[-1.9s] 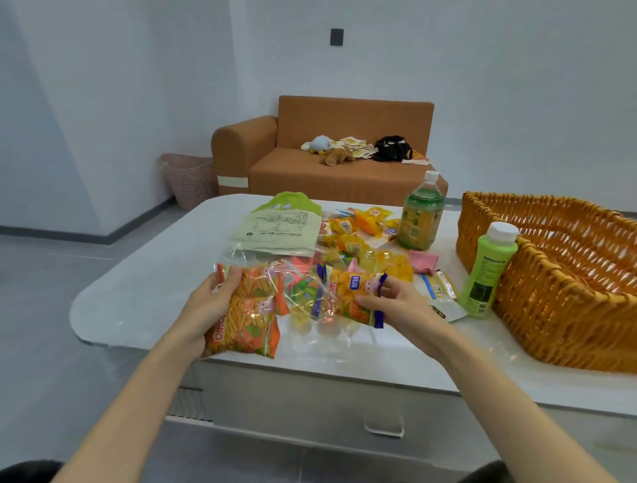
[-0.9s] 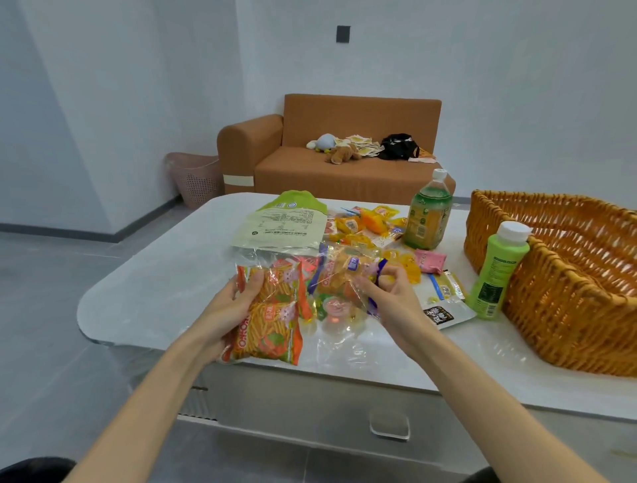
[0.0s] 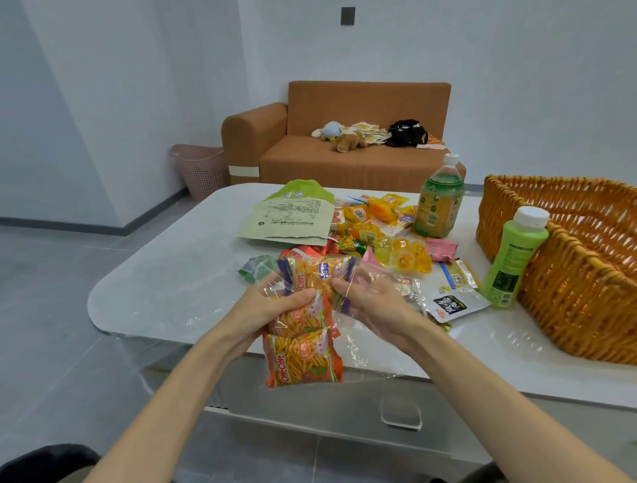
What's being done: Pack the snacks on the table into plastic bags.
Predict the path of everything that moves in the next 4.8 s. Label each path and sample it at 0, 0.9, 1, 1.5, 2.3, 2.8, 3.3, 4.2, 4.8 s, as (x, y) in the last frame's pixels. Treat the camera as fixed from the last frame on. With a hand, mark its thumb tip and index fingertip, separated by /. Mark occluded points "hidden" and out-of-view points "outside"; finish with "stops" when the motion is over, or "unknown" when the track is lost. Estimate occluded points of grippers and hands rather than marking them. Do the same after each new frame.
clear plastic bag with orange snack packets: (318, 334) (329, 337) (328, 340) (343, 332) (335, 353) (305, 335) (295, 346) (286, 349) (271, 312)
orange snack packet with purple edges: (317, 274) (303, 278) (303, 279) (321, 274) (311, 286) (281, 281) (282, 289) (273, 288) (240, 261)
pink snack packet: (370, 259) (370, 259) (370, 259) (370, 259) (370, 259) (370, 259) (370, 259) (386, 292) (399, 224)
left hand: (316, 298)/(309, 273) (329, 300)/(318, 275) (335, 303)/(320, 277) (325, 290)/(315, 280) (324, 292)/(312, 288) (289, 281)/(274, 282) (288, 286)/(276, 292) (281, 289)/(273, 295) (247, 259)/(242, 268)
right hand: (328, 281)/(328, 274) (328, 276)/(317, 274) (327, 283)/(319, 277) (346, 282)/(348, 284) (336, 323)/(340, 310) (373, 299)/(373, 292) (365, 266)/(357, 256) (394, 279)/(413, 275) (398, 219)/(412, 219)

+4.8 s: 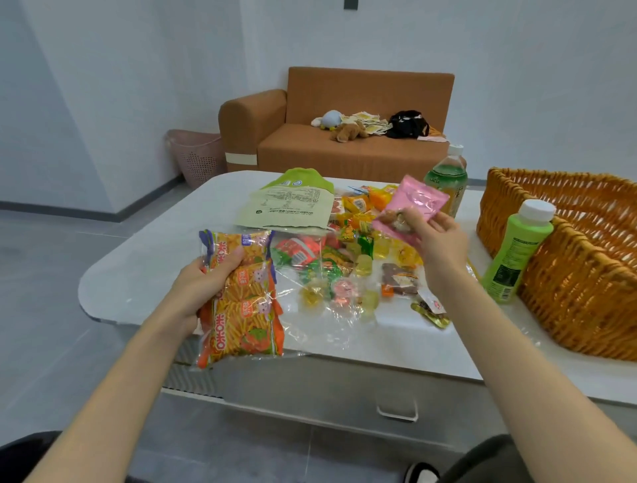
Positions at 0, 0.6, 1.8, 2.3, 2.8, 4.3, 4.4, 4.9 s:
clear plastic bag with orange snack packets: (269, 302) (302, 301) (312, 290) (323, 281) (329, 276) (309, 280) (309, 283) (308, 329)
orange snack packet with purple edges: (237, 249) (273, 247) (277, 241) (297, 233) (306, 229) (267, 229) (272, 231) (281, 276)
pink snack packet: (411, 210) (349, 297) (358, 299) (366, 275) (367, 262) (348, 301) (351, 304) (349, 357)
pink snack packet: (442, 242) (442, 242) (442, 242) (442, 242) (433, 238) (345, 284) (348, 288) (342, 337)
left hand: (244, 246)/(239, 256) (277, 252)/(276, 259) (285, 240)/(283, 251) (305, 231)/(301, 239) (316, 228)/(311, 237) (272, 232)/(280, 238) (276, 233)/(282, 240) (289, 274)/(284, 287)
right hand: (402, 209)/(415, 209) (341, 291)/(336, 280) (370, 277)/(367, 283) (435, 245)/(429, 233) (436, 244)/(430, 238) (367, 265)/(370, 251) (362, 263)/(362, 278) (339, 326)/(357, 341)

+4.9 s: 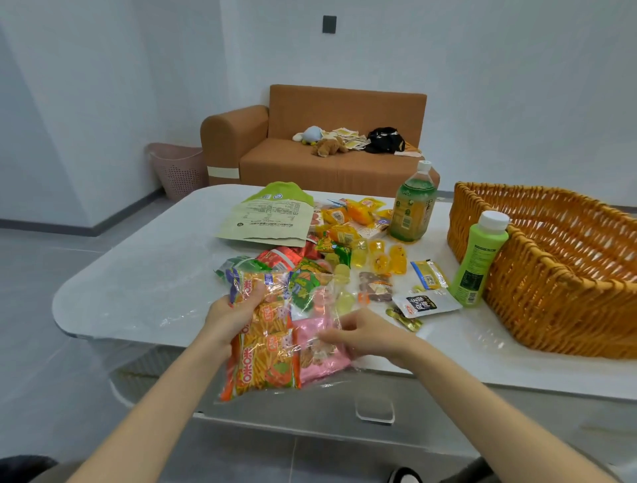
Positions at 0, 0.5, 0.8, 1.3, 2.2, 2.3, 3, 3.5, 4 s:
clear plastic bag with orange snack packets: (287, 337) (284, 331) (284, 329) (287, 329) (283, 333) (284, 332) (304, 322) (302, 320) (297, 323)
orange snack packet with purple edges: (261, 286) (257, 286) (256, 287) (259, 288) (252, 291) (254, 288) (278, 277) (279, 275) (271, 278)
pink snack packet: (320, 357) (317, 352) (317, 351) (318, 352) (317, 351) (317, 350) (336, 346) (333, 344) (330, 345)
pink snack packet: (318, 342) (313, 335) (315, 334) (316, 336) (313, 335) (314, 334) (334, 329) (331, 327) (328, 328)
white snack packet with black label: (427, 303) (427, 303) (427, 303) (427, 303) (427, 303) (427, 303) (413, 303) (397, 322) (429, 296)
small gold snack packet: (404, 319) (404, 319) (404, 319) (404, 319) (404, 319) (404, 319) (404, 319) (421, 296) (441, 271)
left hand: (268, 284)/(264, 297) (311, 336)/(279, 275) (312, 351)/(278, 281) (311, 350)/(280, 281) (268, 311)/(245, 312) (267, 308)/(241, 306) (290, 295)/(275, 290) (289, 292)/(274, 287) (284, 298)/(269, 294)
right hand: (317, 333)/(334, 346) (311, 328)/(321, 319) (320, 313)/(327, 321) (331, 328)/(346, 336) (341, 322)/(343, 324) (339, 323)/(339, 324) (418, 319)/(406, 292) (404, 330)/(405, 301) (421, 299)/(416, 289)

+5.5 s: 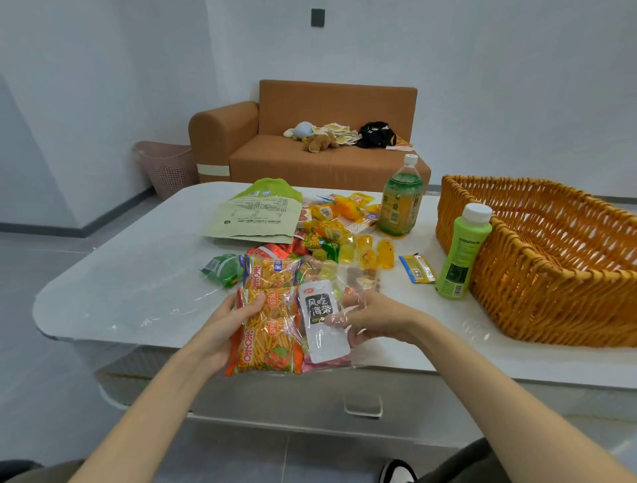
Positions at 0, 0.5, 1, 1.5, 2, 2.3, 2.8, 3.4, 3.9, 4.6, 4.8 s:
clear plastic bag with orange snack packets: (294, 321) (280, 323) (261, 331) (269, 325) stops
orange snack packet with purple edges: (270, 272) (251, 277) (230, 288) (237, 282) stops
pink snack packet: (326, 362) (317, 358) (290, 363) (294, 355) stops
pink snack packet: hidden (320, 347) (296, 344) (301, 337) stops
white snack packet with black label: (322, 320) (307, 315) (279, 310) (284, 303) stops
clear packet of brown snack: (364, 281) (364, 281) (364, 281) (364, 281) (365, 285) (390, 269) (378, 289) (403, 279) (378, 289) (385, 279) (377, 284)
yellow and blue snack packet: (417, 268) (417, 268) (417, 268) (417, 268) (417, 268) (410, 267) (399, 265) (376, 298) (366, 296) (367, 292) (377, 271)
left hand: (268, 299)/(263, 291) (255, 303)/(248, 299) (243, 297)/(216, 271) (295, 322)/(260, 274) (297, 320)/(264, 270) (298, 317)/(267, 270) (300, 315)/(272, 272) (300, 316)/(271, 272) (299, 316)/(271, 273) (297, 314)/(270, 269) (294, 307)/(271, 267)
right hand: (324, 322)/(329, 318) (349, 281)/(341, 293) (320, 325)/(319, 309) (375, 269)/(370, 263) (373, 287)/(393, 272) (406, 255)/(397, 256) (396, 272)/(404, 275) (413, 275)/(403, 276) (362, 303)/(374, 276) (376, 296)/(366, 277) (393, 288)/(386, 265)

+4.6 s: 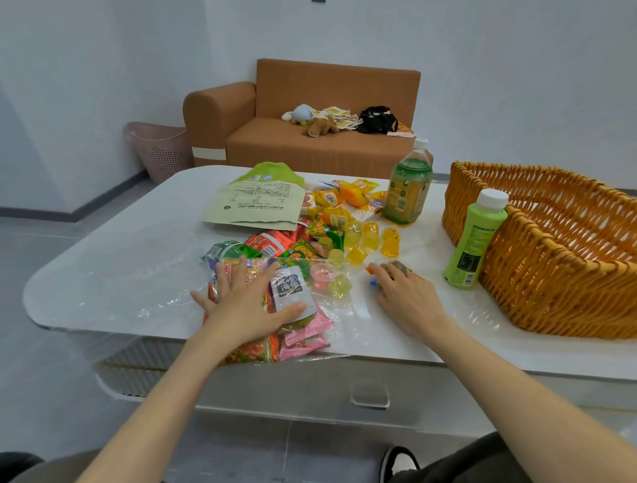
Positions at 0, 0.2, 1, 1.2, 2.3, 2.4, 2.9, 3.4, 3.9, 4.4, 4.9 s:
clear plastic bag with orange snack packets: (277, 314) (277, 314) (277, 314) (277, 314) (267, 315) (266, 315) (264, 319) stops
pink snack packet: (305, 347) (305, 347) (305, 347) (305, 347) (301, 346) (301, 347) (294, 356) stops
pink snack packet: (311, 327) (311, 327) (311, 327) (311, 327) (304, 330) (303, 331) (307, 327) (306, 331) (306, 321) (306, 327) (289, 331)
white snack packet with black label: (292, 293) (292, 293) hidden hidden (288, 296) (288, 296) (288, 300) (289, 298) (282, 296) (283, 299) (279, 295)
clear packet of brown snack: (395, 269) (388, 274) (342, 307) (351, 312) (382, 319) (378, 323) (345, 324) (339, 320) (343, 312) hidden hidden
yellow and blue snack packet: (377, 282) (388, 260) (334, 269) (344, 273) (356, 306) (353, 308) (337, 299) (330, 296) (324, 285) (316, 292) (308, 298)
left hand: (306, 304)/(276, 258) (303, 297)/(277, 255) (327, 273)/(326, 270) (336, 274)/(334, 271) (262, 288)/(236, 256) (264, 290)/(237, 256) (267, 296)/(248, 257) (267, 296)/(248, 257) (264, 298)/(245, 258) (264, 296)/(243, 259) (270, 300)/(244, 259)
right hand: (385, 286)/(374, 266) (403, 278)/(396, 254) (334, 254)/(351, 235) (338, 266)/(334, 269) (347, 299)/(354, 299) (344, 302)/(348, 301) (337, 297)/(339, 291) (334, 295)/(329, 289) (314, 278)/(315, 292) (311, 277)/(318, 290) (305, 305)/(298, 300)

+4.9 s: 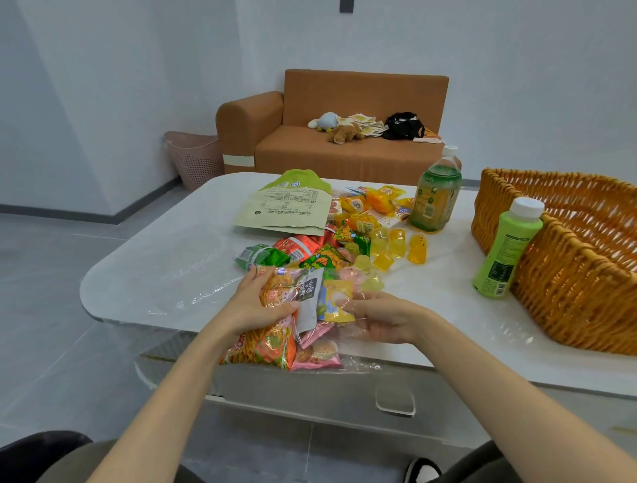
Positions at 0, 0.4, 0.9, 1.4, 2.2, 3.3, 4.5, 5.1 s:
orange snack packet with purple edges: (280, 279) (279, 279) (278, 277) (278, 278) (277, 276) (266, 280) stops
yellow and blue snack packet: (337, 301) (339, 300) (338, 310) (340, 310) (339, 313) (334, 297) hidden hidden
left hand: (299, 302)/(275, 262) (309, 312)/(280, 265) (314, 316)/(282, 260) (312, 318)/(281, 262) (311, 319)/(281, 261) (305, 316)/(275, 263) (299, 322)/(276, 269) (313, 310)/(280, 268)
right hand: (333, 308)/(326, 303) (324, 304)/(353, 284) (317, 289)/(323, 299) (328, 293)/(335, 302) (325, 298)/(329, 295) (336, 305)/(321, 307) (327, 327)/(329, 330) (325, 299)/(319, 290)

